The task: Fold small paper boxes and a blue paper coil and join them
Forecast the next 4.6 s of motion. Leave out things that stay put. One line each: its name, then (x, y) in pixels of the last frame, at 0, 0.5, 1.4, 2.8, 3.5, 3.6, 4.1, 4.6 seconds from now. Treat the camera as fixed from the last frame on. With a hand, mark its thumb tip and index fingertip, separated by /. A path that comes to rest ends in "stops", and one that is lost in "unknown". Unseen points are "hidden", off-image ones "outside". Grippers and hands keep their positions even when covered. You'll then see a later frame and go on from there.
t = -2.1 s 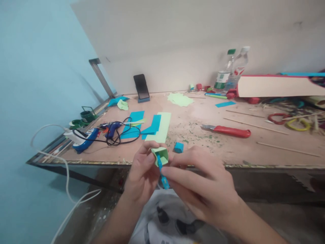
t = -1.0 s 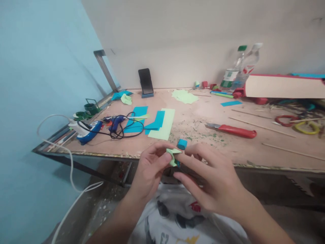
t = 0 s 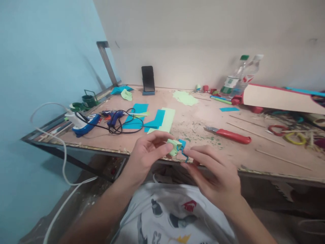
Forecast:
light green paper box: (174, 147) (174, 132) (182, 122) (172, 123) (179, 129) (178, 128) (169, 123) (170, 124)
blue paper coil: (184, 155) (173, 146) (185, 134) (176, 137) (181, 143) (181, 143) (172, 135) (172, 134)
small blue paper box: (182, 143) (182, 143) (189, 141) (189, 143) (187, 140) (186, 139) (176, 139) (179, 139)
left hand: (176, 145)/(175, 140) (177, 130)/(178, 128) (185, 119)/(186, 116) (174, 121)/(173, 116) (182, 127)/(181, 123) (182, 127)/(181, 123) (172, 123)/(172, 118) (172, 124)/(171, 120)
right hand: (187, 162)/(182, 154) (190, 148)/(187, 137) (190, 148)/(187, 132) (186, 140)/(186, 139) (189, 139)/(181, 135) (189, 139)/(181, 134) (181, 142)/(178, 129) (177, 146)/(174, 137)

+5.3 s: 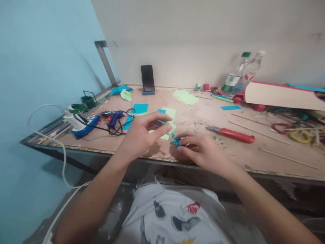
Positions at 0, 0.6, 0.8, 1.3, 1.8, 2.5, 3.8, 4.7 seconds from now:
light green paper box: (171, 127) (175, 130) (176, 129) (174, 129) (177, 131) (177, 134) (178, 133) (166, 128)
blue paper coil: (172, 138) (179, 138) (180, 138) hidden hidden hidden hidden (168, 139)
left hand: (172, 126)/(172, 123) (178, 129)/(178, 125) (180, 130)/(178, 125) (178, 131)/(176, 125) (180, 134)/(181, 129) (182, 136)/(184, 131) (182, 130)/(183, 127) (169, 125)/(169, 123)
right hand: (180, 148)/(177, 154) (182, 149)/(179, 140) (183, 149)/(178, 139) (185, 149)/(176, 132) (183, 150)/(179, 131) (184, 150)/(178, 139) (182, 149)/(181, 141) (184, 146)/(180, 147)

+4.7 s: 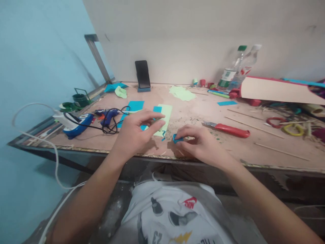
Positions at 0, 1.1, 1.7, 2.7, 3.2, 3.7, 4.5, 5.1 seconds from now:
light green paper box: (160, 125) (173, 128) (172, 129) (170, 129) (170, 130) (168, 131) (165, 125) (110, 127)
blue paper coil: (164, 136) (172, 138) (171, 139) hidden hidden hidden (170, 132) (119, 121)
small blue paper box: (177, 138) (173, 141) (172, 143) (172, 141) (172, 140) (172, 142) (174, 140) (154, 128)
left hand: (164, 121)/(164, 119) (175, 125)/(177, 123) (174, 127)/(176, 124) (172, 127)/(173, 126) (173, 128)/(174, 126) (173, 128)/(175, 126) (168, 123)/(168, 121) (110, 128)/(113, 125)
right hand: (180, 143)/(176, 144) (178, 146)/(172, 150) (178, 146)/(173, 151) (177, 144)/(173, 149) (179, 144)/(173, 149) (179, 144)/(174, 147) (177, 146)/(179, 141) (141, 107)/(143, 113)

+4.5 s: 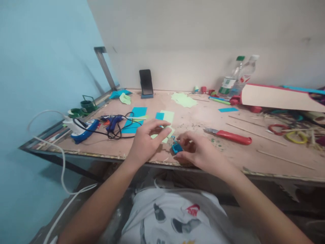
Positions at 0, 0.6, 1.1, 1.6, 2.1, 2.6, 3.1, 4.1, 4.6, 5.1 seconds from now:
light green paper box: (168, 133) (117, 134) (85, 115) (112, 115) (122, 120) (117, 123) (118, 124) (116, 123) (112, 122) (129, 127)
blue paper coil: (173, 139) (125, 128) (88, 112) (113, 111) (122, 114) (119, 118) (120, 119) (118, 117) (112, 117) (133, 125)
dark blue hot glue gun: (114, 122) (114, 122) (111, 116) (123, 86) (133, 88) (141, 104) (140, 106) (140, 106) (136, 107) (130, 114)
left hand: (171, 130)/(171, 129) (117, 135)/(120, 132) (82, 117)/(85, 113) (112, 111)/(114, 111) (124, 114)/(123, 115) (120, 119)/(120, 118) (121, 120)/(121, 118) (120, 118)/(119, 115) (111, 118)/(111, 117) (134, 130)/(136, 122)
right hand: (180, 153)/(181, 148) (146, 115)/(147, 120) (104, 125)/(117, 120) (116, 88)/(122, 93) (129, 95)/(134, 91) (135, 107)/(138, 107) (136, 108)/(138, 108) (137, 109)/(139, 109) (133, 110)/(138, 109) (138, 104)/(140, 105)

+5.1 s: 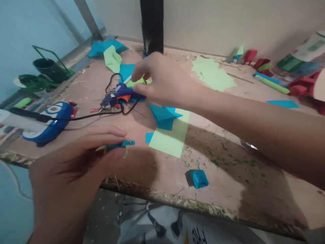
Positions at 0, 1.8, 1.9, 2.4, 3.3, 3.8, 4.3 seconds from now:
light green paper box: (116, 150) (168, 179) (173, 181) (191, 172) (194, 174) (195, 176) (190, 175)
blue paper coil: (123, 144) (195, 194) (200, 195) hidden hidden hidden hidden
left hand: (127, 151)/(129, 139) (187, 184)/(180, 174) (196, 184)/(186, 178) (210, 173)/(206, 173) (214, 173)/(207, 173) (224, 179)/(204, 173) (199, 188)/(197, 177)
right hand: (136, 86)/(139, 87) (248, 195)/(238, 200) (243, 197)/(236, 203) (247, 197)/(239, 203) (224, 207)/(209, 206) (206, 196)/(199, 197) (202, 194)/(198, 192)

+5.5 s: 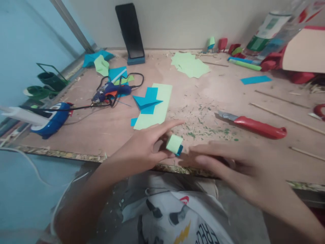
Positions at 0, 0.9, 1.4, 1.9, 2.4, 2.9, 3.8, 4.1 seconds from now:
light green paper box: (174, 144) hidden hidden hidden (135, 163) stops
small blue paper box: (179, 150) (171, 147) (166, 146) stops
left hand: (169, 151)/(185, 122) (220, 158)/(217, 153) (204, 147)/(215, 161) (154, 133)/(143, 167) (165, 148)/(180, 156) (168, 146)/(182, 157) (144, 132)/(145, 153) unknown
right hand: (203, 158)/(194, 157) (250, 150)/(242, 153) (225, 155)/(216, 157) (232, 153)/(221, 151) (203, 159)/(205, 154) (194, 155)/(192, 152) (216, 156)/(190, 138) (175, 178)/(158, 176)

